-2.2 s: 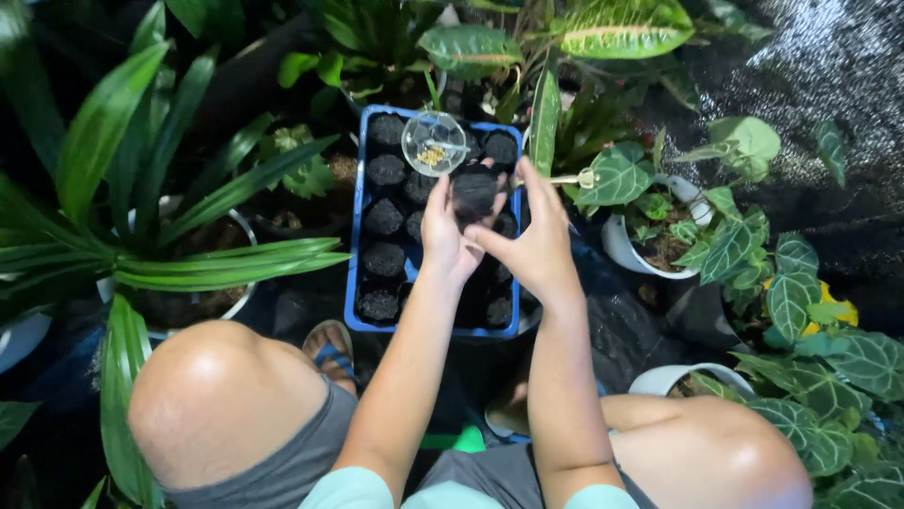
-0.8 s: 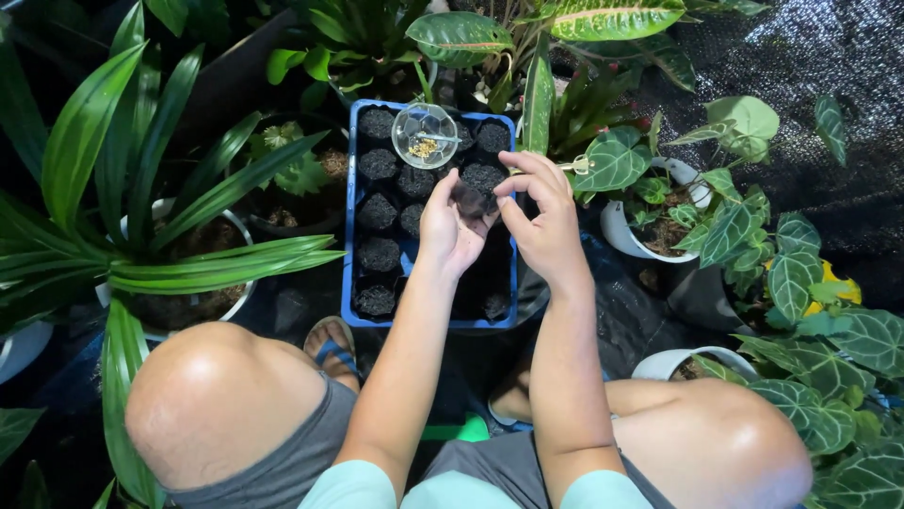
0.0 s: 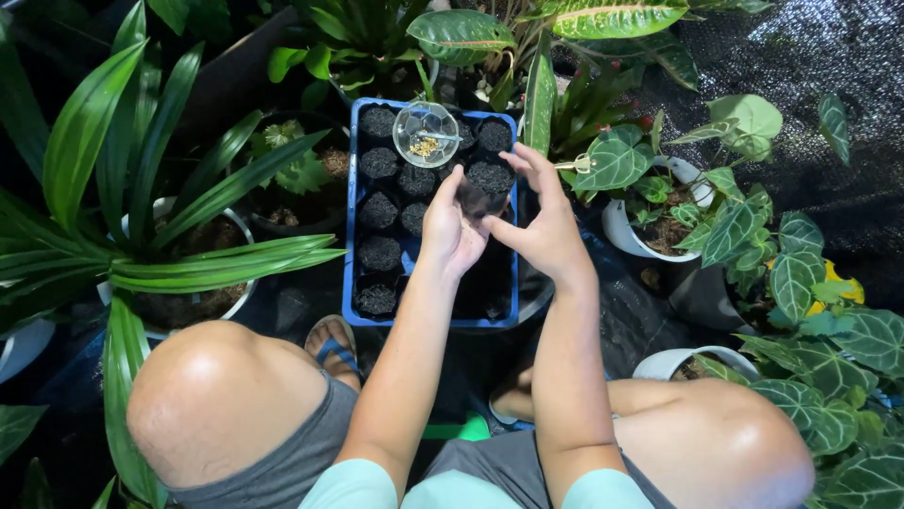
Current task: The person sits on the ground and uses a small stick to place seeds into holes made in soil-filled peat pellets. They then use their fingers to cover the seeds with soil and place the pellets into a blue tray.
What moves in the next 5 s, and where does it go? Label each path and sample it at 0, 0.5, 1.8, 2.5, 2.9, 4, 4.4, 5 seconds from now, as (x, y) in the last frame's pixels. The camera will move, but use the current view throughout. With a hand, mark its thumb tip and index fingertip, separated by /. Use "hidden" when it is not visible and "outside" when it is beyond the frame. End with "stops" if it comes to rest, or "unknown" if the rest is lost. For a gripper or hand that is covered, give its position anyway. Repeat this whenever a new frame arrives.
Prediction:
black soil-filled seedling bag: (484, 188) (553, 172) (547, 175) (533, 170) (479, 179) (489, 181) (563, 174) (497, 183)
left hand: (459, 157)/(467, 176) (441, 165)/(484, 162) (445, 166)/(487, 162) (437, 158)/(486, 156) (437, 166)/(473, 152) (454, 171)/(481, 168) (444, 161)/(484, 151) (453, 170)/(485, 173)
right hand: (486, 226)/(516, 146) (516, 206)/(631, 141) (501, 202)/(629, 136) (493, 198)/(600, 135) (461, 216)/(535, 132) (466, 211)/(541, 134) (523, 196)/(673, 165) (474, 210)/(546, 135)

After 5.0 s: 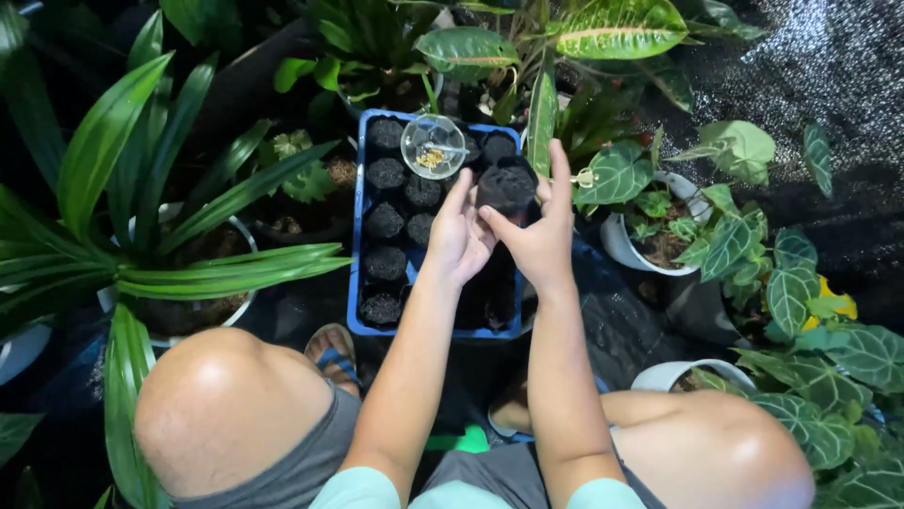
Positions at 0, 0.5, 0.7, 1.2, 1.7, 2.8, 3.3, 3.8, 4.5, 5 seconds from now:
black soil-filled seedling bag: (507, 188) (485, 178) (485, 181) (579, 193) (494, 190) (501, 194) (479, 179) (497, 200) (493, 191) (499, 187)
left hand: (463, 174)/(493, 178) (454, 169)/(484, 166) (454, 165)/(481, 166) (449, 165)/(487, 154) (466, 173)/(486, 172) (460, 166)/(499, 172) (449, 169)/(485, 170) (460, 165)/(504, 182) (463, 167)/(495, 167) (459, 166)/(493, 167)
right hand: (483, 214)/(559, 142) (473, 225)/(544, 142) (470, 215)/(540, 137) (532, 212)/(697, 180) (477, 221)/(542, 142) (475, 218)/(540, 144) (472, 224)/(544, 144) (482, 227)/(539, 146) (473, 220)/(533, 140) (478, 218)/(559, 139)

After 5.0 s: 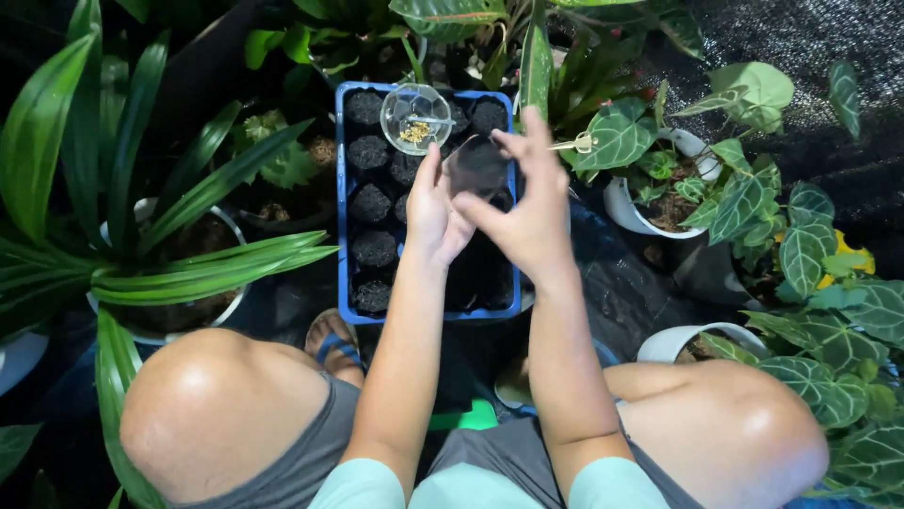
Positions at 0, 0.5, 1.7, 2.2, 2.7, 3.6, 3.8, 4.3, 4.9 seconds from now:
black soil-filled seedling bag: (477, 167) (509, 170) (446, 202) (425, 197) (414, 226) (414, 236) stops
left hand: (433, 148)/(470, 146) (429, 147)/(473, 150) (411, 163)/(429, 172) (392, 165)/(404, 163) (383, 205)/(368, 191) (392, 225)/(398, 229) (389, 225)/(397, 230) (393, 230)/(393, 229) (398, 229)/(397, 229)
right hand: (454, 203)/(531, 110) (457, 191)/(523, 127) (478, 187)/(480, 184) (469, 189)/(462, 191) (452, 210)/(445, 211) (438, 224)/(438, 219) stops

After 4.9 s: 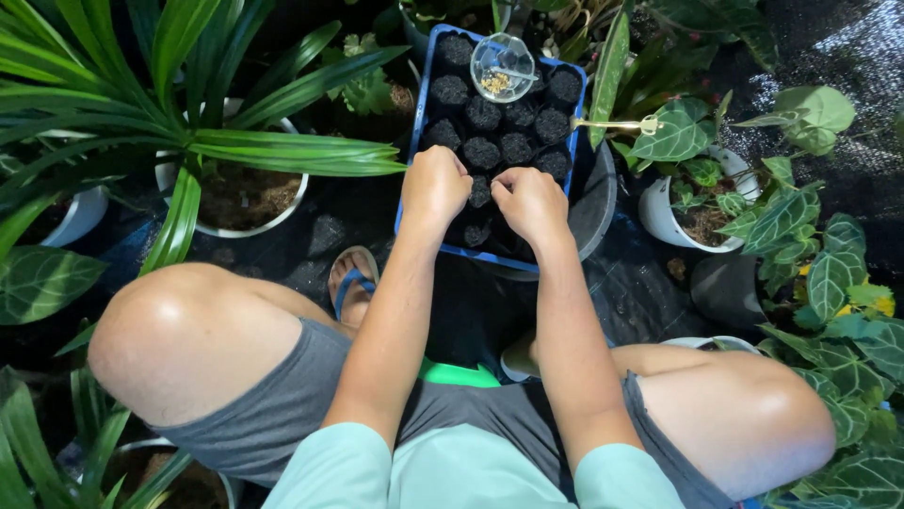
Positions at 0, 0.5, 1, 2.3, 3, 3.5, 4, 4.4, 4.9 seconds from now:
black soil-filled seedling bag: hidden hidden hidden (515, 189) (514, 195) (557, 157) (583, 154) (573, 153) (558, 132)
left hand: (463, 180)/(462, 181) (426, 101)/(460, 96) (530, 121)/(567, 108) (549, 110)/(555, 83) (475, 71)/(448, 36) (504, 92)/(502, 84) (528, 107)/(566, 151) (528, 108)/(555, 122) (514, 89)/(530, 98)
right hand: (496, 188)/(497, 183) (475, 180)/(471, 138) (554, 137)/(579, 96) (595, 122)/(602, 112) (532, 193)/(534, 192) (586, 156)/(579, 158) (595, 147)/(603, 127) (628, 145)/(652, 113) (624, 164)/(632, 159)

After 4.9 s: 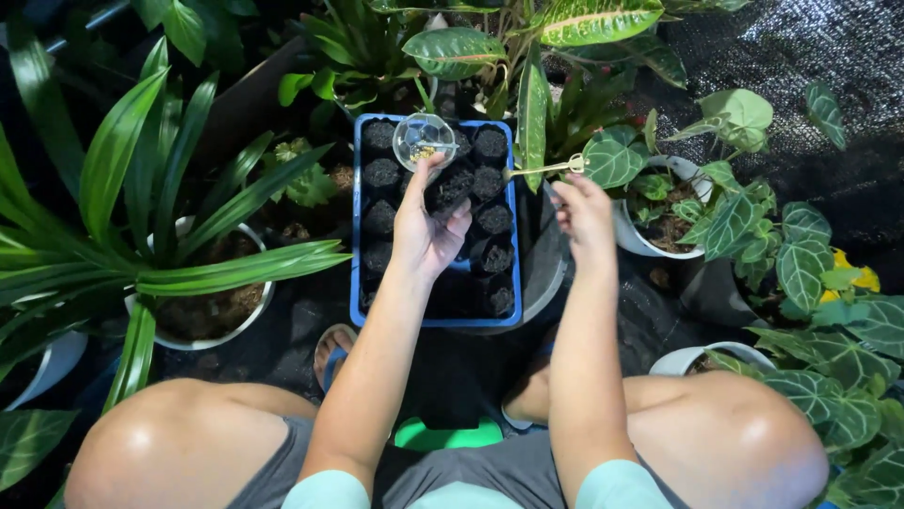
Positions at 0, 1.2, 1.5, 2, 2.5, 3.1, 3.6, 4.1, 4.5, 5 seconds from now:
black soil-filled seedling bag: (449, 192) (451, 170) (438, 171) (439, 168) (427, 161) (416, 157) (401, 158) (404, 162) (412, 159) (402, 161)
long gold spoon: (541, 170) (586, 159) (554, 158) (491, 174) (464, 175) (444, 174) (413, 189) (422, 184) (443, 174) (413, 194)
left hand: (419, 148)/(439, 151) (418, 147)/(454, 148) (391, 144)/(435, 147) (387, 150)/(438, 143) (383, 147)/(423, 138) (370, 146)/(403, 135) (361, 152)/(389, 140) stops
right hand: (559, 182)/(568, 174) (624, 152)/(606, 151) (602, 170)/(598, 183) (500, 190)/(505, 183) (471, 190)/(473, 181) (455, 194)/(456, 186) (419, 215)/(418, 204) (433, 205)/(433, 199) (455, 194)/(455, 187) (416, 221)/(418, 213)

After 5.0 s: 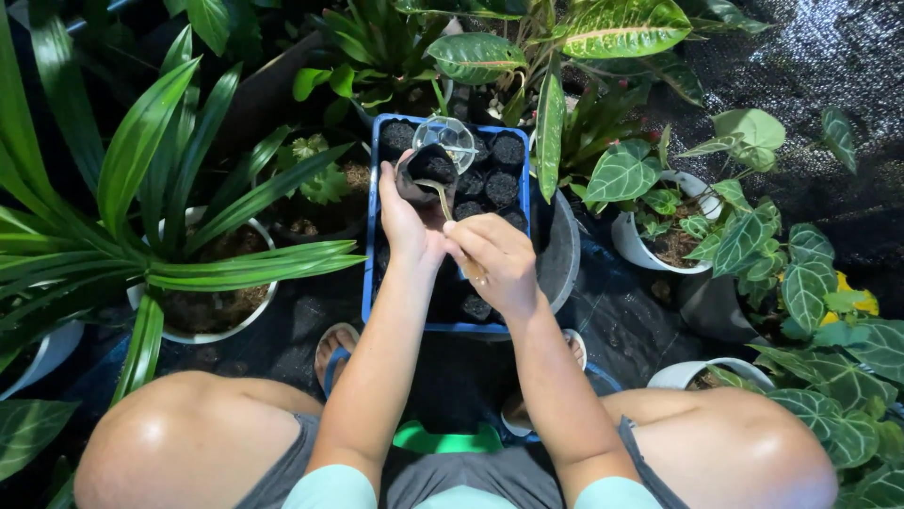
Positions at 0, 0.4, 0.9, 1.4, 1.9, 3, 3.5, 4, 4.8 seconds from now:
black soil-filled seedling bag: (427, 175) (430, 176) (430, 176) (430, 174) (430, 177) (426, 173) (415, 173) (405, 174) (359, 165)
long gold spoon: (446, 213) (460, 209) (465, 209) (461, 210) (618, 174) (467, 209) (456, 212) (622, 183) (559, 182)
left hand: (382, 157)/(408, 149) (388, 159)/(413, 149) (389, 159)/(414, 152) (386, 164)/(413, 159) (391, 152)/(416, 144) (381, 160)/(399, 146) (370, 166)/(391, 149) (361, 154)/(386, 137) (321, 152)/(338, 136)
right hand: (441, 237)/(443, 229) (455, 227)/(459, 219) (460, 229)/(464, 218) (457, 229)/(461, 221) (665, 191)/(659, 199) (471, 237)/(474, 228) (453, 246)/(456, 237) (655, 172)/(642, 176) (570, 176)/(576, 171)

